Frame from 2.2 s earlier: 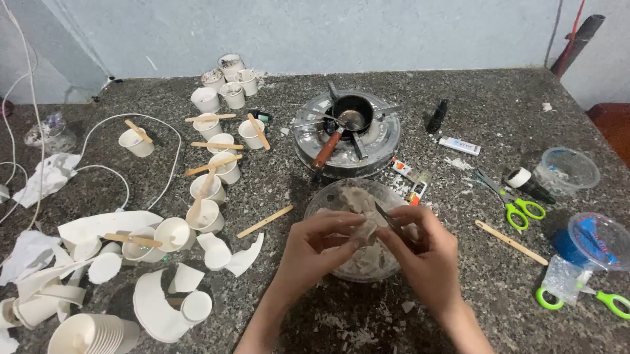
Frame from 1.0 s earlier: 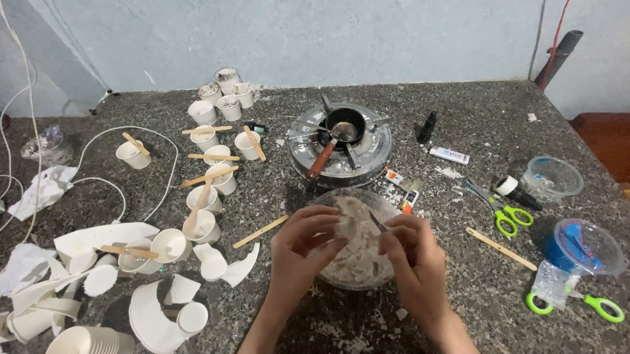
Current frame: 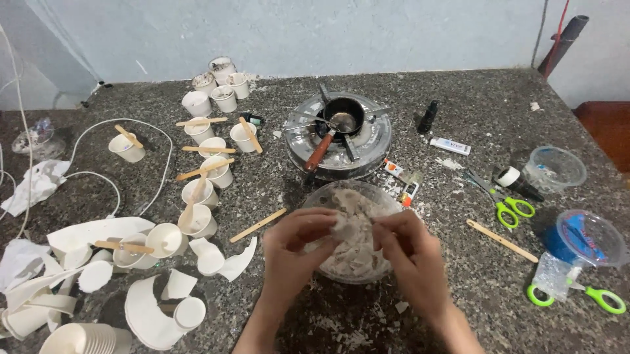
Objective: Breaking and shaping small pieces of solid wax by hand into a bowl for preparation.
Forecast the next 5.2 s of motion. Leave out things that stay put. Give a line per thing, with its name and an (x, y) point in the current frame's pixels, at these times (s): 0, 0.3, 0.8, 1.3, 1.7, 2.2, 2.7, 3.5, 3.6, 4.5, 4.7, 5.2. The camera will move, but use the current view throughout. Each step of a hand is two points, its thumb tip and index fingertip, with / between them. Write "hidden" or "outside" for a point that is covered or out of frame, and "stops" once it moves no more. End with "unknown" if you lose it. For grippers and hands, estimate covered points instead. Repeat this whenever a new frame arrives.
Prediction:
small white wax piece: (344, 229) (336, 222) (349, 231) (335, 216) (339, 216) (340, 219) (342, 225) (339, 219) (340, 220) (339, 221) (341, 225) (361, 240)
thin metal knife blade: (373, 223) (358, 233) (368, 225) (354, 234) (354, 235) (355, 234) (362, 226) (354, 236) (354, 236) (355, 236) (358, 233) (382, 214)
left hand: (343, 239)/(337, 223) (337, 234)/(329, 216) (346, 244)/(341, 226) (336, 229)/(333, 206) (337, 230)/(335, 205) (339, 232)/(340, 207) (343, 236)/(344, 213) (337, 230)/(338, 209) (339, 231)/(340, 210) (339, 234)/(338, 210) (341, 238)/(340, 213) (356, 251)/(359, 223)
right hand: (377, 235)/(376, 237) (367, 244)/(363, 242) (376, 235)/(370, 236) (367, 246)/(363, 240) (366, 247)/(360, 239) (366, 246)/(362, 239) (370, 240)/(368, 235) (364, 245)/(358, 241) (363, 245)/(359, 240) (364, 246)/(361, 243) (365, 245)/(363, 240) (388, 222)/(387, 221)

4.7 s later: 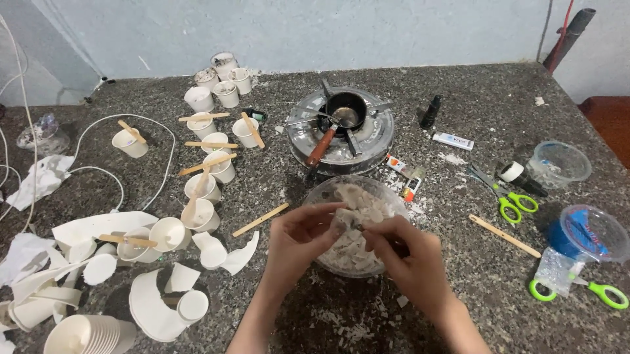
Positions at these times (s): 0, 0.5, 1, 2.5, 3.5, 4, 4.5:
small white wax piece: (344, 219) (364, 235) (340, 211) (338, 211) (345, 219) (355, 232) (359, 226)
thin metal knife blade: (360, 228) (384, 209) (354, 233) (352, 230) (364, 226) (383, 208) (376, 214)
left hand: (344, 233)/(343, 208) (358, 245)/(362, 218) (337, 224)/(335, 201) (335, 223)/(332, 202) (344, 233)/(343, 207) (351, 244)/(356, 217) (347, 238)/(350, 214)
right hand: (368, 239)/(366, 235) (390, 217)/(389, 216) (362, 244)/(357, 236) (364, 241)/(358, 234) (369, 237)/(366, 230) (393, 218)/(390, 219) (363, 243)/(381, 221)

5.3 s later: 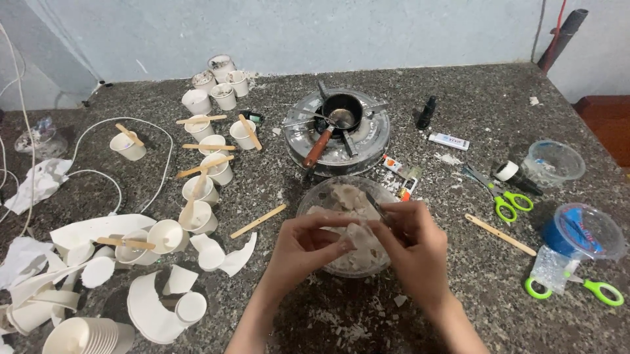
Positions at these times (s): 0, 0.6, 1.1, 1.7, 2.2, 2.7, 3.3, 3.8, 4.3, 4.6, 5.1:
small white wax piece: (359, 236) (342, 218) (343, 220) (341, 217) (340, 212) (343, 217) (333, 210) (339, 216) (343, 220) (341, 220) (333, 210)
thin metal knife blade: (380, 209) (348, 233) (354, 230) (357, 221) (349, 232) (353, 231) (358, 222) (351, 231) (354, 224) (353, 223) (358, 217)
left hand: (352, 247)/(356, 221) (336, 228)/(337, 205) (340, 233)/(339, 209) (340, 231)/(339, 207) (335, 227)/(334, 199) (339, 233)/(338, 209) (333, 226)/(328, 200) (336, 232)/(335, 209) (338, 236)/(338, 211) (339, 235)/(339, 210) (333, 226)/(328, 203)
right hand: (370, 228)/(382, 212) (356, 243)/(354, 237) (360, 238)/(359, 235) (369, 232)/(367, 233) (359, 243)/(355, 237) (360, 241)/(358, 235) (366, 236)/(366, 235) (359, 241)/(356, 234) (363, 236)/(361, 229) (361, 234)/(359, 229) (366, 228)/(363, 232)

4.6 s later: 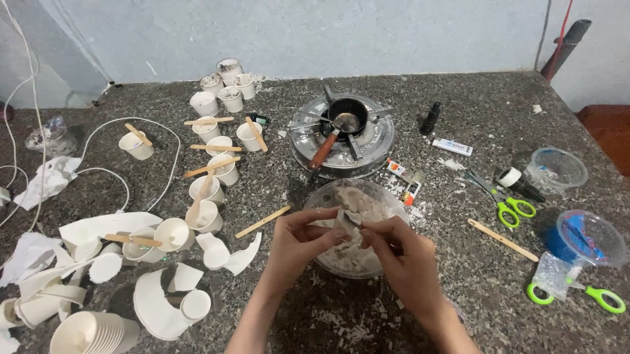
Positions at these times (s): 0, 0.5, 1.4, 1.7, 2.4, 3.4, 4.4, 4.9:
small white wax piece: (345, 221) (337, 211) (339, 212) (339, 213) (340, 217) (340, 220) (336, 212) (342, 219)
left hand: (343, 236)/(343, 212) (337, 228)/(333, 205) (345, 233)/(336, 209) (344, 232)/(337, 201) (343, 238)/(339, 210) (343, 239)/(340, 212) (342, 228)/(341, 203) (344, 233)/(346, 209)

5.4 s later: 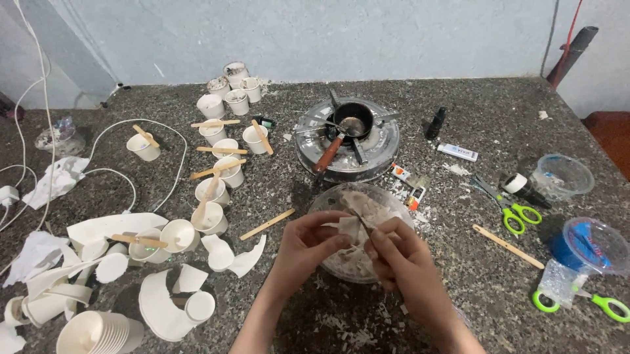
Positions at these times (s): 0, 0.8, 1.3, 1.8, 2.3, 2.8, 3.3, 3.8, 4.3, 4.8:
small white wax piece: (348, 227) (341, 217) (344, 226) (347, 226) (344, 221) (340, 217) (347, 226) (344, 223) (342, 216) (345, 222)
thin metal knife blade: (368, 229) (354, 238) (366, 233) (364, 231) (366, 229) (356, 241) (366, 236) (384, 221) (356, 240) (356, 241)
left hand: (351, 242)/(353, 218) (342, 232)/(339, 210) (345, 240)/(347, 218) (348, 239)/(347, 218) (344, 233)/(343, 215) (339, 231)/(336, 209) (349, 239)/(346, 218) (343, 235)/(343, 217) (340, 229)/(342, 210) (346, 236)/(346, 217)
right hand: (375, 232)/(374, 248) (364, 251)/(358, 244) (372, 244)/(369, 239) (371, 236)/(374, 247) (376, 243)/(369, 240) (365, 252)/(360, 244) (376, 247)/(370, 236) (395, 225)/(396, 235) (369, 253)/(359, 242) (370, 252)/(361, 242)

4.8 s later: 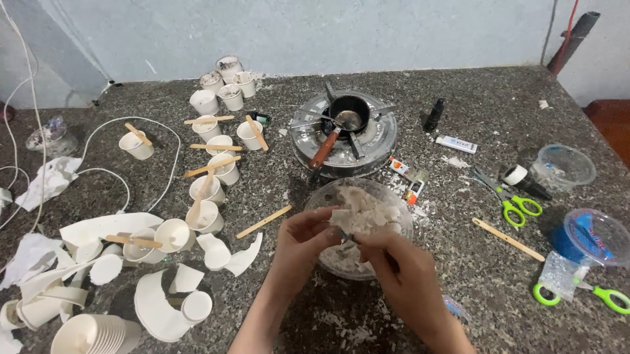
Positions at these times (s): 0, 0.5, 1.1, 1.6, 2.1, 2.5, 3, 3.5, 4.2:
small white wax piece: (342, 218) (348, 226) (352, 226) (334, 207) (329, 216) (343, 226) (335, 210) (333, 205) (335, 211)
thin metal knife blade: (352, 238) (364, 232) (367, 228) (357, 204) (349, 217) (363, 233) (378, 205) (351, 222) (348, 221)
left hand: (342, 233)/(342, 213) (351, 241)/(350, 219) (352, 242)/(348, 220) (334, 221)/(332, 200) (338, 225)/(333, 205) (348, 238)/(344, 216) (340, 222)/(338, 199) (330, 217)/(332, 198) (339, 225)/(336, 203)
right hand: (366, 249)/(357, 239) (369, 241)/(363, 233) (371, 238)/(361, 214) (368, 209)/(353, 195) (356, 236)/(348, 213) (347, 244)/(351, 222) (363, 226)/(370, 191) (355, 233)/(347, 201) (354, 232)/(347, 213)

